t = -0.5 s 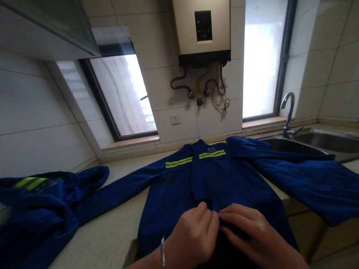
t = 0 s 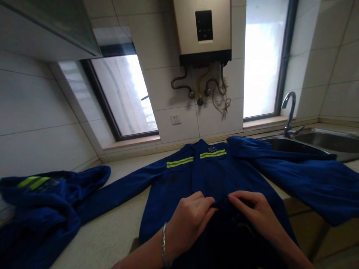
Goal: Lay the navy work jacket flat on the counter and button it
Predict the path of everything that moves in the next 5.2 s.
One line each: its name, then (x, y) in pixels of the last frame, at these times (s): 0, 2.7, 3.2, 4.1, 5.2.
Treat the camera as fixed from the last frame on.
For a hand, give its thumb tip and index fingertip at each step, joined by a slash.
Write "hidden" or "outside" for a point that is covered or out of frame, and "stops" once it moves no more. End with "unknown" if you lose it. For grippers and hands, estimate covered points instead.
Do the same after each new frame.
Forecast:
navy work jacket with yellow stripes: (208, 193) (205, 179) (201, 182) (200, 187) (207, 193)
left hand: (216, 210)/(217, 207) (193, 151)/(194, 153) (190, 154)/(192, 152) (194, 154)/(193, 152) (188, 150)/(190, 149)
right hand: (230, 198)/(225, 203) (226, 185)/(225, 182) (193, 153)/(195, 152) (193, 151)/(194, 152) (249, 230)/(251, 231)

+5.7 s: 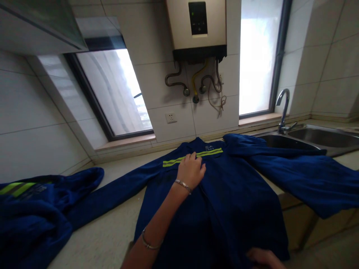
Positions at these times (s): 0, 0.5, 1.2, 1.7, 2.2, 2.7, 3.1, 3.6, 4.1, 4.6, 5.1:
left hand: (204, 164)/(202, 162) (239, 261)/(238, 265) unknown

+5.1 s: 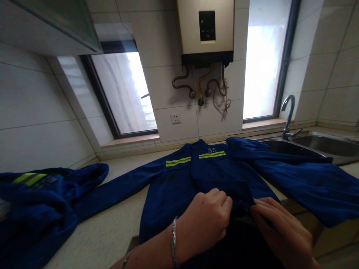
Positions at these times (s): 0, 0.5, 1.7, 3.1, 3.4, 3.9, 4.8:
left hand: (223, 212)/(227, 212) (223, 211)/(226, 212) (238, 212)/(243, 205) (239, 210)/(235, 214) (241, 209)/(241, 210) (243, 193)/(237, 202) (227, 203)/(231, 203)
right hand: (259, 214)/(252, 212) (258, 212)/(251, 210) (265, 213)/(253, 204) (253, 211)/(244, 205) (256, 208)/(247, 201) (254, 203)/(254, 198) (234, 212)/(231, 219)

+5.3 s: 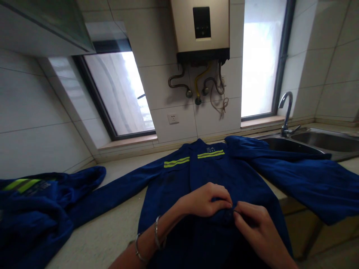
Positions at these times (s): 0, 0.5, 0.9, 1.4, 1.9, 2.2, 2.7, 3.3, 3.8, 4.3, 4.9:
left hand: (231, 208)/(232, 214) (229, 206)/(231, 207) (229, 199)/(228, 205) (229, 194)/(228, 202) (225, 182)/(225, 184) (227, 182)/(226, 183) (228, 199)/(228, 192) (227, 188)/(232, 189) (226, 187)/(227, 187) (224, 186)/(227, 185) (225, 191)/(232, 193)
right hand: (234, 213)/(237, 227) (234, 206)/(235, 217) (231, 206)/(233, 218) (235, 205)/(240, 221) (229, 202)/(227, 202) (226, 203)/(226, 202) (225, 203)/(224, 204) (226, 197)/(225, 197) (227, 194)/(226, 194) (235, 204)/(232, 201) (233, 201)/(243, 201)

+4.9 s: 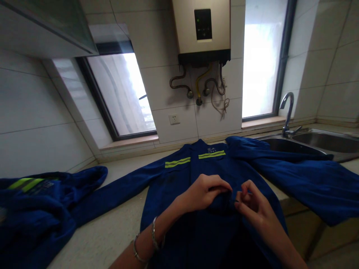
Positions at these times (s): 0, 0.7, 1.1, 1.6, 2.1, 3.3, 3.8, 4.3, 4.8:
navy work jacket with yellow stripes: (208, 199) (208, 199) (208, 199) (208, 198) (212, 202) (215, 202) (215, 203) (214, 203) (217, 207)
left hand: (226, 191)/(234, 192) (227, 200)/(239, 202) (228, 204)/(234, 206) (233, 203)/(233, 200) (240, 221)/(244, 222) (233, 229)/(235, 232) unknown
right hand: (235, 200)/(244, 200) (233, 206)/(242, 204) (236, 200)/(247, 205) (241, 204)/(248, 201) (253, 222)/(247, 230) (256, 204)/(253, 198) (258, 203)/(259, 202) (255, 205)/(257, 202) (255, 227)/(254, 224)

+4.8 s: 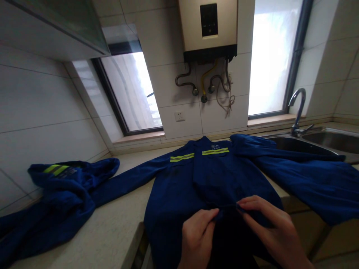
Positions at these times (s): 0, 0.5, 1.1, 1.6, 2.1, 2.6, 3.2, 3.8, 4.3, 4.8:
left hand: (214, 217)/(221, 213) (221, 211)/(230, 204) (222, 211)/(231, 203) (224, 211)/(230, 202) (221, 214)/(232, 209) (228, 210)/(234, 205) (228, 215)/(232, 212) (230, 205)/(232, 212) (238, 218)/(241, 224) (232, 212)/(228, 219)
right hand: (245, 214)/(244, 211) (243, 214)/(239, 208) (246, 214)/(243, 209) (244, 212)/(240, 207) (241, 215)/(236, 208) (244, 208)/(240, 203) (246, 217)/(239, 213) (248, 219)/(240, 211) (241, 232)/(241, 248) (240, 229)/(231, 247)

